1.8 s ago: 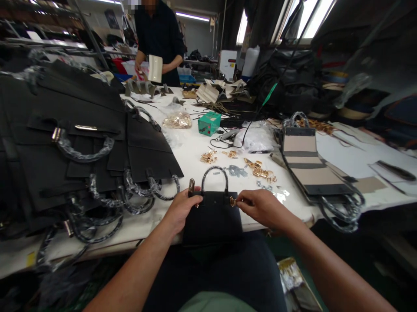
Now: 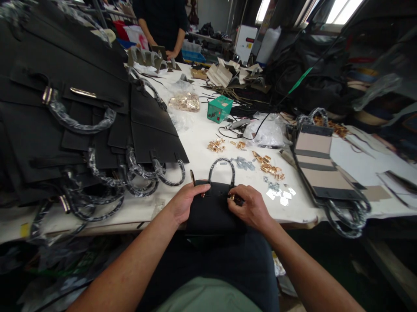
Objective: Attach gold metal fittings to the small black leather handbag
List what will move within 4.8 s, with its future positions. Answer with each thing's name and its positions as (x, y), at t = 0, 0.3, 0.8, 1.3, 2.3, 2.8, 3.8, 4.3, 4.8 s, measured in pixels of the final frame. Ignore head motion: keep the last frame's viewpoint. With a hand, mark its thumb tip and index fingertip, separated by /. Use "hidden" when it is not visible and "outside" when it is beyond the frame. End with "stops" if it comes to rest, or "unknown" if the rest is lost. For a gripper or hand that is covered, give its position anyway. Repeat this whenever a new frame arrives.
gold metal clasp fitting: (233, 198) (230, 194) (229, 192) (226, 192) (221, 192) (221, 191) (220, 191) (219, 192) hidden
right hand: (231, 199)/(229, 198) (229, 197)/(225, 192) (229, 196)/(227, 192) (227, 195)/(223, 194) (224, 194)/(227, 196) (221, 194)/(222, 192) (221, 195)/(218, 193) (223, 195)/(218, 188) (226, 194)/(220, 195)

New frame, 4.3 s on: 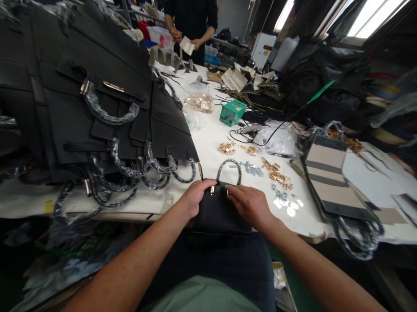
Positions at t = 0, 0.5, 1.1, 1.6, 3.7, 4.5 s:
small black leather handbag: (221, 209) (221, 210) (221, 211) (221, 210) (215, 198) (220, 198)
right hand: (231, 196)/(227, 189) (234, 196)/(228, 196) (231, 196)/(226, 196) (231, 197)/(231, 195) (227, 197)/(223, 198) (233, 195)/(231, 183)

